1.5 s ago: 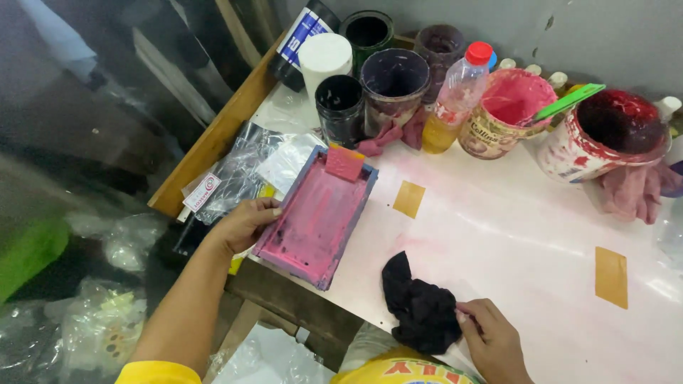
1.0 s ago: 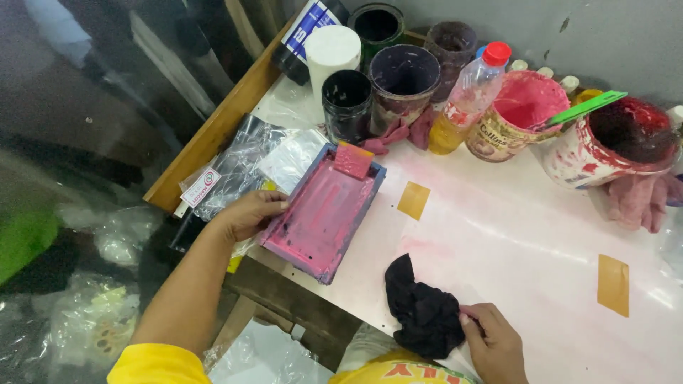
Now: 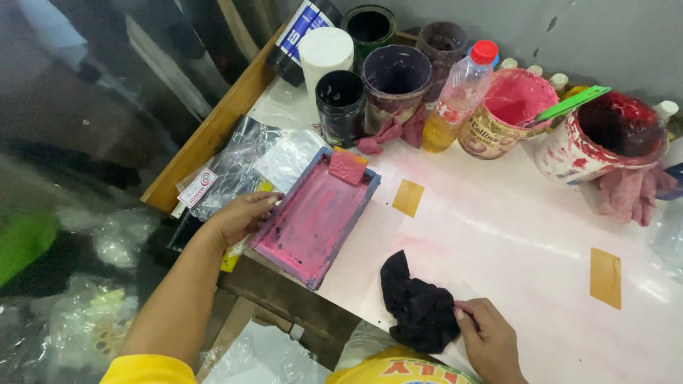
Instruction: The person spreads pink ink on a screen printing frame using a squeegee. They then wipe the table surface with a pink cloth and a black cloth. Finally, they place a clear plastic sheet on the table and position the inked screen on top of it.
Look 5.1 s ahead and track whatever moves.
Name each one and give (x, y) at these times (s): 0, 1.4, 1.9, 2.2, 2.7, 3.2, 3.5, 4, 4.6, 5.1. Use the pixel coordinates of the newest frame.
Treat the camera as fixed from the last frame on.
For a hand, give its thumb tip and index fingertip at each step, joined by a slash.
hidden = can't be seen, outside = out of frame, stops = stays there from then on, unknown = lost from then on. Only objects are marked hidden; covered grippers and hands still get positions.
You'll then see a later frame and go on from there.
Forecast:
black cloth: (419, 308) (432, 296) (404, 254) (391, 252) (392, 252) (384, 269) stops
clear plastic sheet: hidden hidden hidden hidden outside outside (525, 271) (530, 273) (528, 263) (574, 285)
left hand: (275, 197)/(286, 197) (419, 295)/(420, 280) (410, 273)/(408, 254) (421, 273)/(411, 254) (423, 279)/(413, 256) (445, 281)/(439, 262) (523, 256)/(520, 250) (501, 261)/(484, 245) (510, 268)/(499, 233) (549, 277)/(559, 275)
right hand: (460, 313)/(455, 306) (436, 284)/(442, 292) (682, 275)/outside outside outside outside (538, 282)/(542, 270) (567, 299)/(589, 287) (549, 287)/(545, 288) (649, 282)/(644, 285)

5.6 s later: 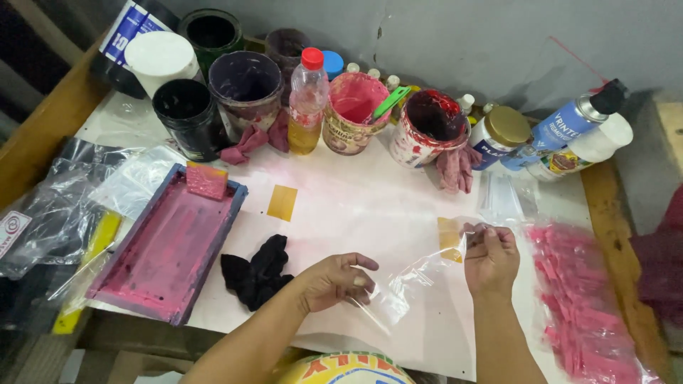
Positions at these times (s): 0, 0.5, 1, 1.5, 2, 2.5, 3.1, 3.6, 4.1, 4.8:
clear plastic sheet: (416, 276) (380, 240) (376, 234) (375, 230) (375, 235) (373, 236) (385, 239) (382, 237) (384, 238) (378, 236)
left hand: (364, 281)/(375, 266) (326, 226)/(325, 211) (321, 214)/(310, 198) (307, 209)/(305, 196) (306, 213)/(303, 198) (292, 213)/(280, 196) (353, 268)/(328, 231) (328, 233)/(323, 230) (331, 235)/(323, 241) (314, 228)/(313, 222)
right hand: (487, 229)/(492, 234) (452, 257)/(462, 254) (441, 252)/(442, 245) (445, 256)/(446, 249) (443, 261)/(445, 256) stops

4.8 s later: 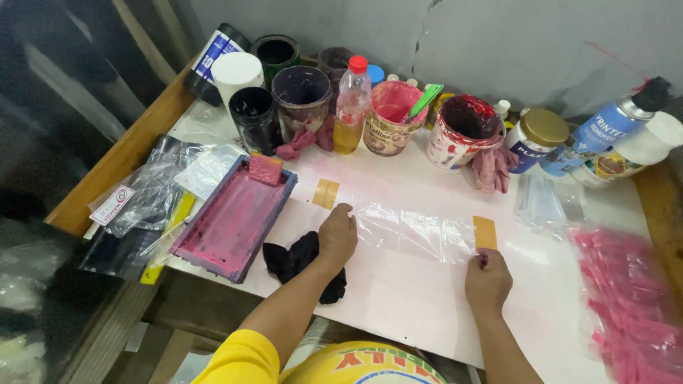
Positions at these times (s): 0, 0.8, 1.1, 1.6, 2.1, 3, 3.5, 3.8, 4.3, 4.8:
left hand: (350, 217)/(350, 212) (336, 215)/(334, 205) (329, 215)/(339, 207) (324, 215)/(334, 210) (342, 210)/(333, 206) (331, 216)/(337, 219) (332, 213)/(334, 212) stops
right hand: (478, 260)/(479, 253) (478, 264)/(481, 257) (479, 264)/(475, 254) (474, 263)/(470, 256) (473, 264)/(469, 256) stops

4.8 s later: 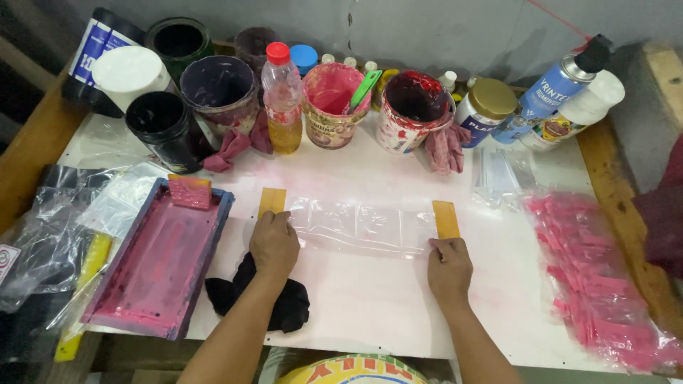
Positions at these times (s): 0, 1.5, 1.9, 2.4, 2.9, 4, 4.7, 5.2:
left hand: (284, 225)/(287, 217) (282, 230)/(284, 219) (289, 226)/(279, 215) (314, 237)/(311, 220) (315, 234)/(306, 220) (334, 243)/(311, 216) (319, 232)/(285, 210) (352, 237)/(327, 203)
right hand: (438, 251)/(430, 245) (439, 250)/(433, 240) (437, 250)/(432, 244) (439, 250)/(433, 244) (442, 249)/(441, 242) (400, 248)/(419, 225) (414, 241)/(434, 217) (412, 246)/(424, 222)

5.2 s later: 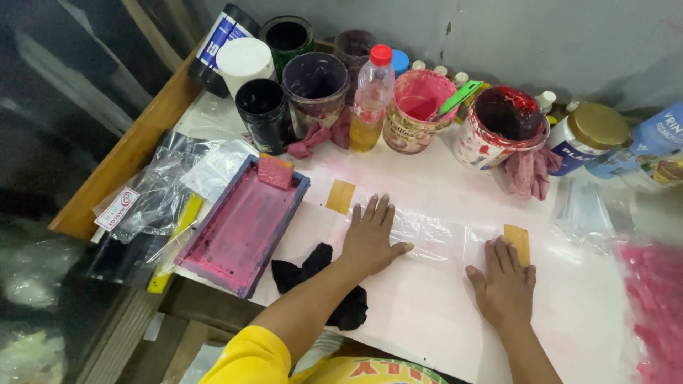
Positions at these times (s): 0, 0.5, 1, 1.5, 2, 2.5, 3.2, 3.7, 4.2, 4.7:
left hand: (412, 243)/(391, 206) (389, 233)/(370, 202) (391, 236)/(382, 209) (390, 235)/(381, 208) (398, 235)/(387, 205) (409, 238)/(394, 209) (396, 233)/(375, 202) (386, 219)/(358, 191) (460, 262)/(438, 228) (403, 236)/(382, 203)
right hand: (472, 266)/(489, 244) (471, 262)/(494, 246) (380, 269)/(401, 234) (444, 283)/(469, 259) (442, 270)/(468, 246) (438, 251)/(459, 229) (467, 259)/(495, 241) stops

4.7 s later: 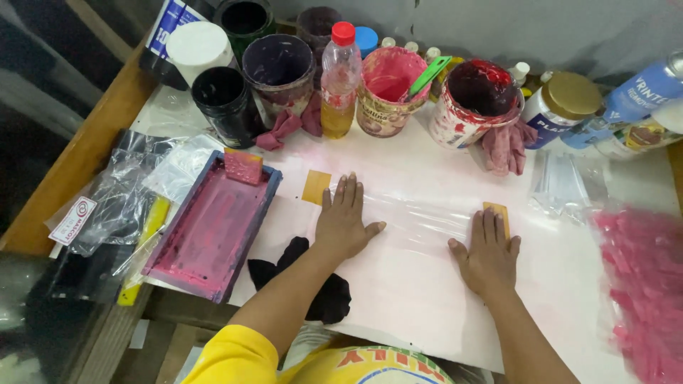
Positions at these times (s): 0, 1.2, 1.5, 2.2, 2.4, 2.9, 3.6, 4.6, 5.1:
left hand: (383, 221)/(360, 188) (375, 215)/(360, 185) (374, 215)/(360, 186) (373, 215)/(359, 186) (374, 216)/(359, 187) (365, 204)/(342, 178) (351, 243)/(348, 242) (170, 222)/(178, 234) (167, 233)/(176, 238)
right hand: (452, 236)/(477, 216) (418, 235)/(444, 207) (423, 235)/(449, 209) (448, 236)/(477, 215) (448, 236)/(477, 216) (472, 237)/(509, 217) (460, 265)/(455, 260) (266, 268)/(264, 237) (261, 269)/(260, 230)

